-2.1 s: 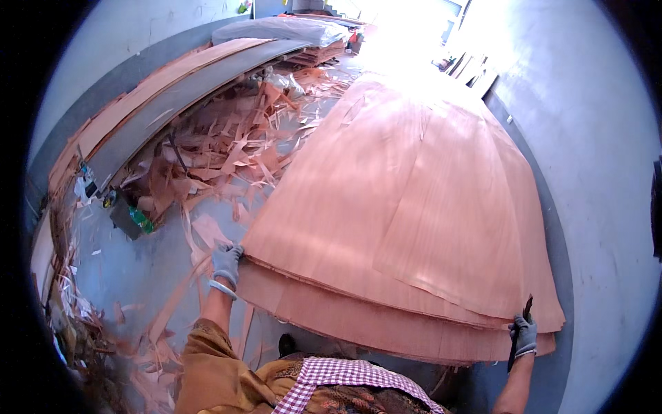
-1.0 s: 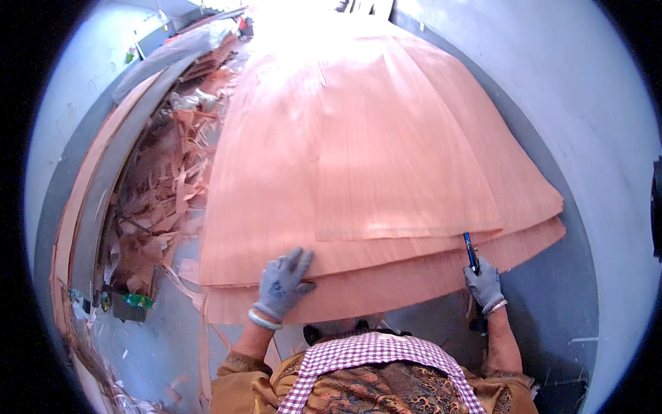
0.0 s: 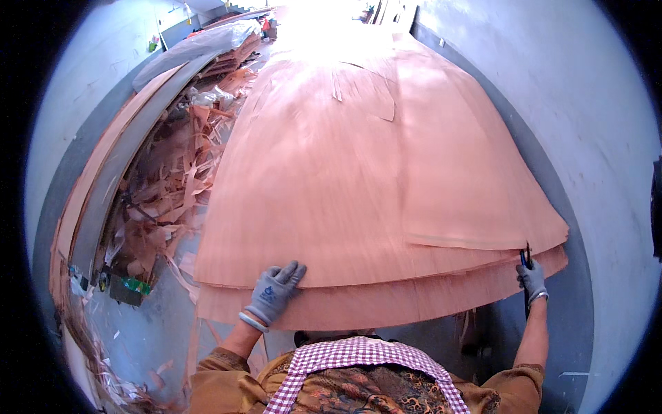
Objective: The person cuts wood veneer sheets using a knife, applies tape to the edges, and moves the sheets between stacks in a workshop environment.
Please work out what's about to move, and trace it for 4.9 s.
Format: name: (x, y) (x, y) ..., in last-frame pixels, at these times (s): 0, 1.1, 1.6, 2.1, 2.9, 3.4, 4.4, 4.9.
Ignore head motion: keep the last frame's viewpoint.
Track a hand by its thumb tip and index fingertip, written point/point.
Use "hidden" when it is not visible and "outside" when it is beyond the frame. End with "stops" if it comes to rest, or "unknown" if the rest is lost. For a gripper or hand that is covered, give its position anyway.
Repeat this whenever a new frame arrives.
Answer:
black utility knife: (529, 256) (509, 221) (483, 232) stops
long blue rod with black handle: (522, 258) (474, 149) (445, 134) (446, 136) (449, 143) (449, 144) (444, 134) (448, 142)
bunch of torn veneer scraps: (357, 88) (357, 88) (357, 88) (364, 81) (367, 88) (367, 86) (322, 105) (314, 114)
left hand: (295, 290)/(302, 268) (337, 156)/(332, 154) (380, 114)/(352, 104) (378, 97)/(372, 98) (372, 113)/(369, 115) (374, 111)/(372, 113) (365, 138)/(366, 127) (374, 117)/(364, 115)
right hand: (518, 265)/(521, 268) (499, 230)/(500, 231) (475, 234)/(482, 230) stops

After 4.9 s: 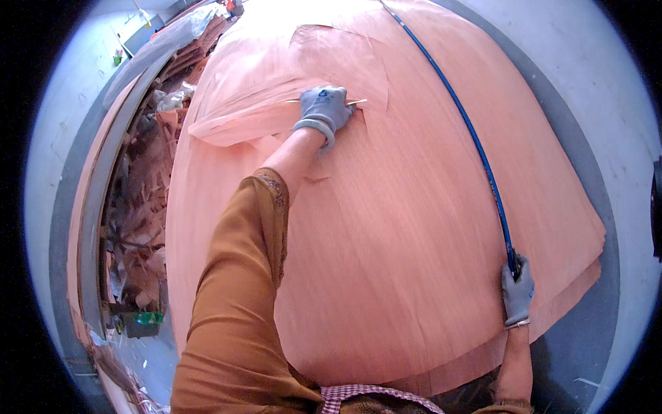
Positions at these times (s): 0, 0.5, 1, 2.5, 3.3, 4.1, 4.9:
black utility knife: (516, 264) (518, 266) (518, 266) (490, 262) (108, 256) (96, 349) (81, 296)
long blue rod with black handle: (471, 129) (471, 130) (471, 131) (368, 83) (71, 228) (81, 327) (75, 319)
bunch of torn veneer scraps: (264, 116) (260, 118) (263, 120) (159, 348) (165, 358) hidden hidden
left hand: (354, 103)/(339, 102) (357, 99)/(348, 98) (364, 108)/(355, 102) (199, 390)/(199, 383) outside outside/(151, 413) (93, 365)/(94, 367)
right hand: (508, 267)/(516, 257) (508, 267)/(516, 258) (508, 266)/(516, 258) (463, 277)/(472, 281) (113, 265)/(116, 267) (101, 357)/(103, 361) (83, 301)/(84, 302)

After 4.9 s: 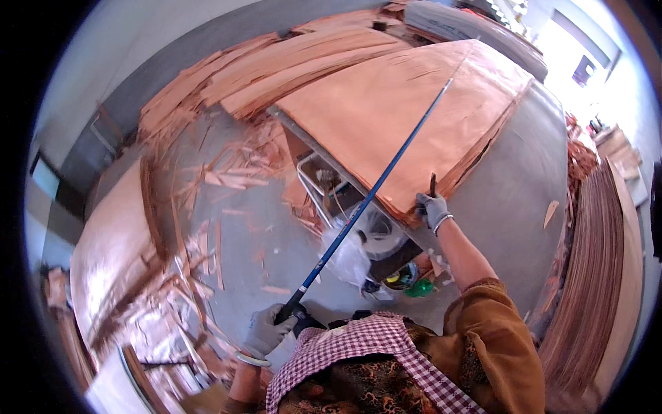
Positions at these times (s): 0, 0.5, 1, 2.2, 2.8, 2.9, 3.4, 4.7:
black utility knife: (432, 186) (441, 172) (340, 63) (431, 58) (452, 293) (460, 299) (412, 308) (422, 306)
long blue rod with black handle: (374, 189) (340, 137) (319, 162) (441, 123) (400, 324) (412, 328) (432, 273) (456, 178)
large cracked veneer sheet: (414, 114) (396, 105) (380, 70) (339, 32) (387, 70) (402, 86) (429, 102) (409, 147)
left hand: (293, 319)/(288, 319) (259, 236)/(257, 236) (293, 194)/(289, 195) (260, 111)/(271, 118) (266, 120)/(273, 117) (281, 134)/(287, 132) (319, 150)/(320, 149) (334, 187)/(329, 201)
right hand: (418, 192)/(421, 196) (426, 178)/(430, 184) (331, 74)/(335, 78) (419, 71)/(405, 80) (440, 284)/(439, 291) (449, 291)/(447, 297) (402, 301)/(421, 302) (407, 300)/(401, 298)

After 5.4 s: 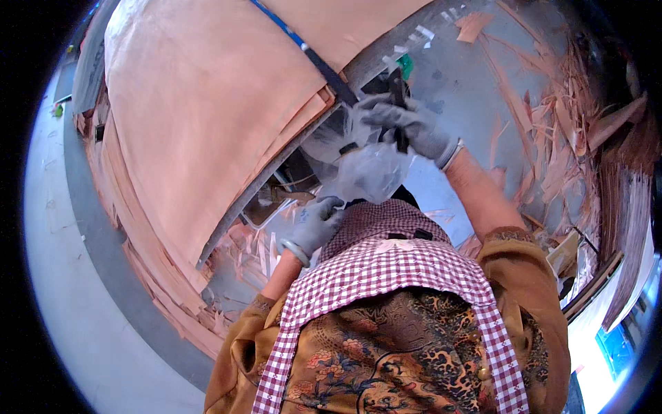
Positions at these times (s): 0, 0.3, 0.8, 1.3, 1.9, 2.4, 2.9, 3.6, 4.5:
black utility knife: (397, 95) (434, 184) (441, 214) (450, 256) (369, 194) (305, 197) (356, 189) (464, 176) (570, 82)
strip of white tape: hidden hidden hidden (419, 252) (345, 199) (286, 203) (256, 229) hidden (559, 63)
left hand: (341, 215)/(338, 200) (352, 181)/(352, 167) (341, 156)/(343, 150) (400, 226)/(410, 203) (370, 242)/(368, 237) (268, 195)/(262, 187) (247, 268)/(245, 266) (444, 213)/(448, 207) (535, 23)/(533, 26)
right hand: (393, 114)/(378, 118) (420, 190)/(414, 199) (376, 176)/(378, 166) (439, 277)/(438, 258) (387, 200)/(370, 185) (305, 207)/(297, 197) (300, 211)/(294, 194) (466, 207)/(446, 181) (573, 83)/(563, 85)

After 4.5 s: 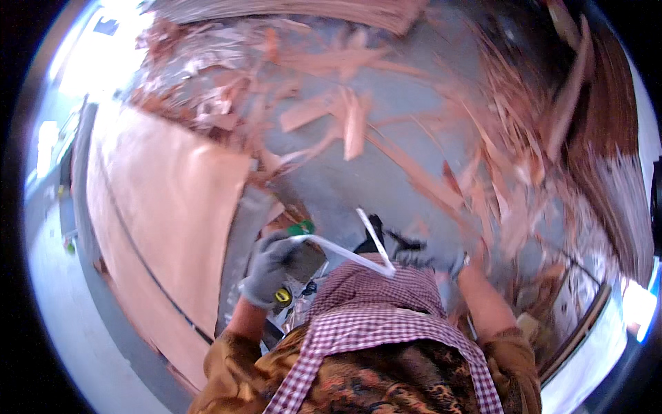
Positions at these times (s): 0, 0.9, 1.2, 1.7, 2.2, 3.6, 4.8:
black utility knife: (405, 242) (449, 211) (492, 207) (527, 32) outside (130, 136) (127, 131)
strip of white tape: (357, 257) hidden hidden (327, 190) (211, 118) (157, 117) hidden
long veneer strip: (414, 174) (423, 181) (440, 182) (477, 39) outside (148, 159) (160, 140)
left hand: (295, 244)/(298, 245) (294, 327)/(294, 328) (320, 291)/(318, 284) (321, 177)/(311, 162) (210, 113)/(206, 103) (150, 148)/(152, 146) (151, 147)/(146, 158)
right hand: (399, 254)/(395, 252) (450, 214)/(453, 216) (483, 215)/(481, 210) (522, 50)/(509, 47) outside (133, 131)/(129, 144) (126, 127)/(127, 131)

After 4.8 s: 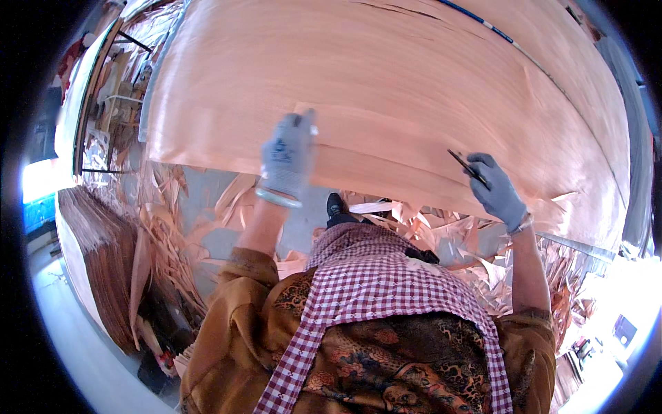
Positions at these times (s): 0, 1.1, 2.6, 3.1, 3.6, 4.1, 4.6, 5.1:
black utility knife: (468, 169) (478, 158) (487, 157) (468, 236) (398, 142) (407, 149) (371, 175) (359, 172)
strip of white tape: hidden (280, 171) (277, 173) (279, 171) (274, 180) (306, 198) (347, 221) (321, 176)
long veneer strip: (398, 155) (411, 151) (418, 148) (389, 187) (372, 183) (361, 214) hidden hidden
left hand: (309, 134)/(311, 112) (350, 137)/(323, 120) (347, 133)/(317, 102) (342, 134)/(320, 104) (330, 144)/(314, 121) (275, 236)/(278, 213) (325, 154)/(343, 139) (294, 143)/(315, 134)
right hand: (471, 177)/(470, 168) (487, 170)/(491, 168) (484, 170)/(491, 150) (466, 241)/(461, 230) (405, 151)/(401, 145) (413, 158)/(410, 150) (360, 194)/(354, 189) (344, 192)/(341, 193)

